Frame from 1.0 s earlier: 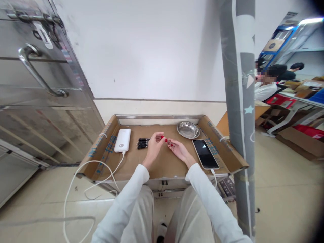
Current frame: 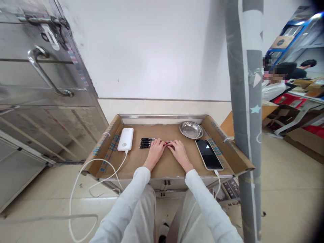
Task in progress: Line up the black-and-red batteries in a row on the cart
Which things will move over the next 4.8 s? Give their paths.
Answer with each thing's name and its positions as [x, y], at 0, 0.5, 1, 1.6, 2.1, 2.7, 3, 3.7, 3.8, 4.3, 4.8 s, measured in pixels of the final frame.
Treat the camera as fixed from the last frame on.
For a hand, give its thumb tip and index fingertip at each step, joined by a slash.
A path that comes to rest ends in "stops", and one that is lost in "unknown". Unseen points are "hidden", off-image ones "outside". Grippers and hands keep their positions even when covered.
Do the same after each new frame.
black-capped pen: [146, 147] [146, 147] [147, 146] [166, 141] [160, 139] [166, 145] [164, 143] stops
black-capped pen: [146, 144] [146, 144] [146, 144] [146, 144] [146, 144] [146, 144] [146, 144] [148, 144] [148, 144] [156, 148] [160, 141]
left hand: [165, 146]/[165, 145] [161, 140]/[161, 137] [144, 150]/[144, 147] [167, 143]/[168, 138] [158, 139]/[157, 136] [164, 149]/[163, 146] [160, 145]/[160, 142] [148, 146]/[148, 144] [148, 147]/[148, 145] [157, 150]/[158, 147] [157, 138]/[154, 134]
right hand: [169, 146]/[168, 146] [170, 141]/[169, 142] [168, 145]/[165, 146] [173, 141]/[170, 144] [171, 144]/[170, 142] [168, 148]/[166, 146] [168, 147]/[166, 147] [170, 145]/[165, 144] [166, 148]/[161, 146] [164, 144]/[161, 143] [167, 144]/[165, 143]

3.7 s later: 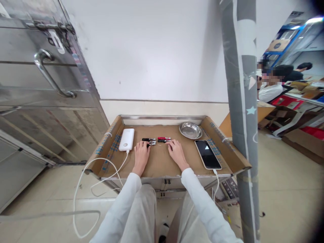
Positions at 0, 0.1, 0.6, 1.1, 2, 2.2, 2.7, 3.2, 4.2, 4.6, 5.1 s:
black-capped pen: [149, 144] [149, 144] [157, 148] [160, 141] [164, 146] [164, 146] [166, 143] stops
black-capped pen: [149, 139] [149, 139] [149, 139] [149, 139] [149, 139] [149, 139] [149, 139] [149, 140] [162, 139] [164, 146] [164, 146]
left hand: [148, 146]/[148, 144] [149, 147]/[149, 145] [157, 149]/[158, 147] [157, 138]/[155, 134] [162, 150]/[164, 147] [164, 150]/[164, 149] [162, 145]/[161, 145] [147, 145]/[147, 143] [161, 138]/[159, 135] [161, 149]/[162, 148] [163, 153]/[164, 152]
right hand: [170, 145]/[165, 144] [166, 148]/[161, 146] [164, 144]/[161, 143] [168, 144]/[165, 143] [168, 150]/[166, 149] [168, 148]/[166, 149] [171, 145]/[169, 142] [174, 148]/[171, 146] [172, 145]/[169, 143] [168, 147]/[167, 145] [168, 152]/[167, 151]

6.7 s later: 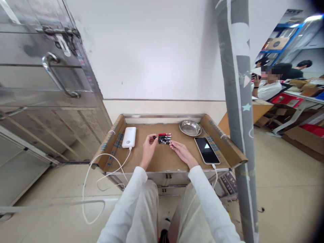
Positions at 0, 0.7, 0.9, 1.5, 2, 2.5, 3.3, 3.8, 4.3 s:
black-capped pen: [159, 138] [165, 146] [165, 145] stops
left hand: [157, 139]/[156, 136] [163, 149]/[165, 147] [163, 149]/[164, 149] [150, 142]/[151, 138] [151, 142]/[152, 140] [162, 149]/[164, 148] [164, 141]/[164, 140] stops
right hand: [173, 144]/[171, 142] [166, 149]/[163, 149] [169, 151]/[168, 149] [175, 143]/[173, 141] [179, 143]/[174, 143] [173, 147]/[172, 147] [171, 141]/[169, 140] [171, 142]/[168, 140] [169, 144]/[166, 141]

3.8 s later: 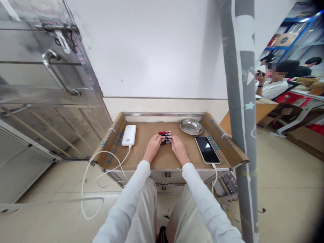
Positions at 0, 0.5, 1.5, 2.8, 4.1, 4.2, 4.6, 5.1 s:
black-capped pen: [166, 142] [166, 141] [165, 139] [150, 137] stops

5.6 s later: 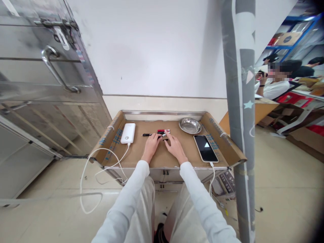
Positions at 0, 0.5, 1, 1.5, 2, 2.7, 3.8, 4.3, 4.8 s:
black-capped pen: [164, 135] [164, 135] [164, 135] [164, 135] [164, 135] [164, 140] [150, 136] stops
black-capped pen: [160, 136] [149, 137] stops
left hand: [161, 138]/[161, 136] [150, 138]/[151, 136] [160, 138]/[162, 138] [162, 138]/[163, 139] [160, 138]/[162, 139] [167, 142]/[168, 138] [153, 138]/[153, 137] [160, 137]/[160, 136] [163, 136]/[163, 137]
right hand: [167, 140]/[165, 132] [168, 141]/[166, 140] [167, 138]/[167, 138] [167, 137]/[167, 138] [167, 138]/[167, 138] [173, 137]/[172, 137] [161, 136]/[159, 133] [168, 136]/[167, 134] [169, 137]/[167, 137]

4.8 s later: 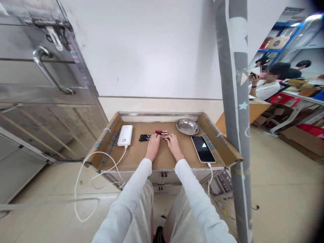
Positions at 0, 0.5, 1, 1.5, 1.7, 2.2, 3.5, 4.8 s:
black-capped pen: [162, 134] [162, 135] [164, 137] [162, 138] [160, 138] [148, 141] [145, 143] [145, 143]
left hand: [160, 138]/[161, 139] [162, 139]/[163, 138] [165, 140]/[166, 136] [162, 141]/[162, 139] [161, 141]/[161, 139] [151, 142]/[151, 140] [162, 141]/[163, 141] [162, 141]/[164, 139]

